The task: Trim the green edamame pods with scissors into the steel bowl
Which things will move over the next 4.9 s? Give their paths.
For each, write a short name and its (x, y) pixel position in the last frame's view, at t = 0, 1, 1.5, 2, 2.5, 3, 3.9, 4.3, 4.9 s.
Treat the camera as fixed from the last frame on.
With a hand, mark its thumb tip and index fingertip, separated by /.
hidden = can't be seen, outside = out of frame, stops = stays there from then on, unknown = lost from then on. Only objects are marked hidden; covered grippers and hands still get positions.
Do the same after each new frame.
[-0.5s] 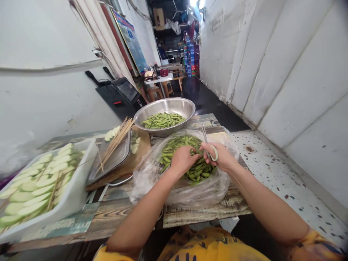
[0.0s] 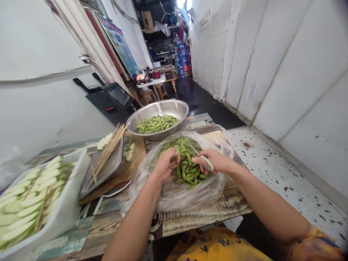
scissors with pale green handles: (200, 156) (195, 164) (195, 162) (196, 162) (200, 155) (197, 159) (196, 163) stops
left hand: (180, 154)/(177, 156) (185, 160)/(183, 159) (180, 154)/(178, 155) (185, 155)/(181, 155) (185, 168)/(181, 171) (183, 158)/(179, 166) (182, 156)/(181, 162) (184, 158)/(181, 163) (182, 154)/(178, 156)
right hand: (190, 161)/(200, 167) (188, 172)/(199, 175) (186, 167)/(195, 173) (186, 168)/(197, 172) (189, 159)/(198, 164) (188, 166)/(196, 170) (188, 171)/(195, 173) (188, 173)/(200, 176) (187, 170)/(193, 173)

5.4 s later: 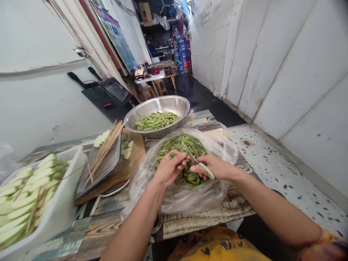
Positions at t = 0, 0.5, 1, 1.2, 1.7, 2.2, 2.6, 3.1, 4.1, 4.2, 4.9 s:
scissors with pale green handles: (198, 162) (201, 154) (205, 146) (206, 144) (203, 152) (199, 158) (200, 158) (198, 159) (200, 156) (203, 152) (200, 158)
handful of green edamame pods: (174, 157) (157, 166) hidden hidden hidden hidden hidden hidden hidden hidden hidden
handful of green edamame pods: hidden hidden hidden hidden (176, 150) (172, 152) (176, 153) (174, 147) (172, 154) (168, 157) (172, 155)
left hand: (186, 154)/(180, 159) (165, 156)/(162, 153) (150, 90)/(139, 82) (182, 143)/(185, 141) (187, 152)/(186, 148) (185, 150)/(182, 148) (187, 153)/(186, 151) (181, 146)/(177, 148) (174, 149)/(171, 150) (172, 150)/(171, 149) (183, 153)/(187, 151)
right hand: (189, 170)/(197, 173) (190, 160)/(199, 164) (196, 146)/(202, 154) (196, 146)/(201, 153) (193, 154)/(199, 161) (189, 164)/(196, 168) (190, 164)/(202, 169) (188, 163)/(198, 170) (190, 160)/(197, 166) (192, 155)/(197, 162) (190, 162)/(198, 168)

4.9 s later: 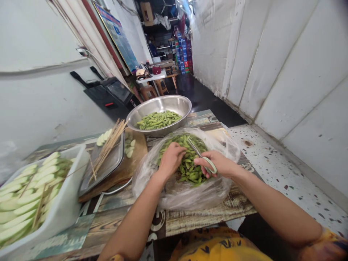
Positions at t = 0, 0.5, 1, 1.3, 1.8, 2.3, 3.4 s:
left hand: (185, 153)/(188, 150) (188, 151)/(186, 150) (192, 154)/(188, 156) (187, 150)/(184, 152) (186, 149)/(184, 153) (189, 158)/(185, 160) (188, 152)/(186, 154)

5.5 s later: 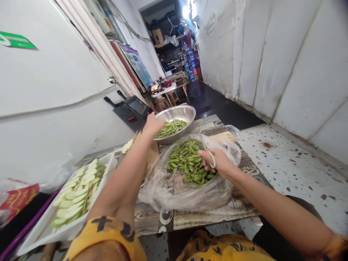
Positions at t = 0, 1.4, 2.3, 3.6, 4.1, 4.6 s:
scissors with pale green handles: (206, 150) (201, 163) (200, 162) (202, 162) (201, 166) (201, 162)
handful of green edamame pods: hidden (182, 158) (183, 156) (181, 157) (180, 158) (174, 155)
left hand: (171, 125)/(166, 116) (193, 159)/(190, 160) (190, 153)/(185, 157) (191, 155)/(191, 155) (191, 159)/(192, 161) (186, 154)/(186, 153)
right hand: (198, 151)/(200, 158) (192, 169)/(204, 174) (191, 168)/(201, 174) (191, 166)/(199, 172) (192, 173)/(202, 177) (192, 167)/(202, 173)

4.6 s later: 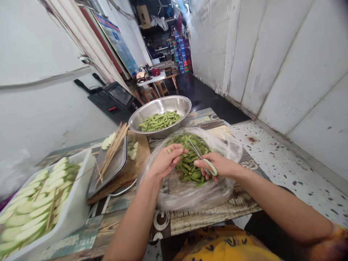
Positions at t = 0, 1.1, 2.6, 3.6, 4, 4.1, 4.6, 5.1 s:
handful of green edamame pods: (170, 151) (175, 152) (176, 154) (182, 160) (175, 153) (176, 153) (177, 155) (174, 153)
left hand: (184, 149)/(183, 148) (182, 150)/(184, 148) (186, 149)/(183, 150) (188, 163)/(189, 159) (184, 150)/(186, 156) (185, 150)/(186, 157) (189, 153)/(190, 159) (187, 154)/(187, 154)
right hand: (192, 164)/(202, 171) (193, 162)/(202, 167) (191, 164)/(202, 171) (193, 160)/(203, 165) (192, 166)/(203, 172) (192, 167)/(203, 172) (192, 172)/(204, 175) (193, 166)/(204, 170)

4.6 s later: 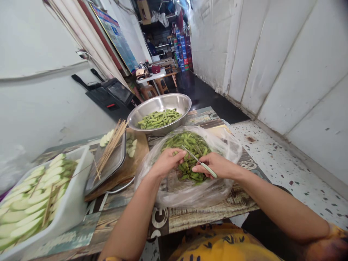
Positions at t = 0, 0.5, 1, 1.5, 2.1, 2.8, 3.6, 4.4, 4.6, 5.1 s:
left hand: (188, 152)/(188, 158) (186, 152)/(186, 152) (185, 148)/(181, 147) (190, 153)/(186, 153) (185, 155)/(182, 158) (184, 149)/(183, 152) (182, 146)/(179, 150) (184, 147)/(179, 150) (188, 148)/(183, 151) (190, 149)/(185, 154)
right hand: (191, 170)/(203, 174) (192, 164)/(203, 169) (191, 168)/(204, 175) (191, 168)/(204, 173) (192, 164)/(199, 167) (191, 169)/(199, 171) (191, 163)/(202, 168) (190, 167)/(200, 171) stops

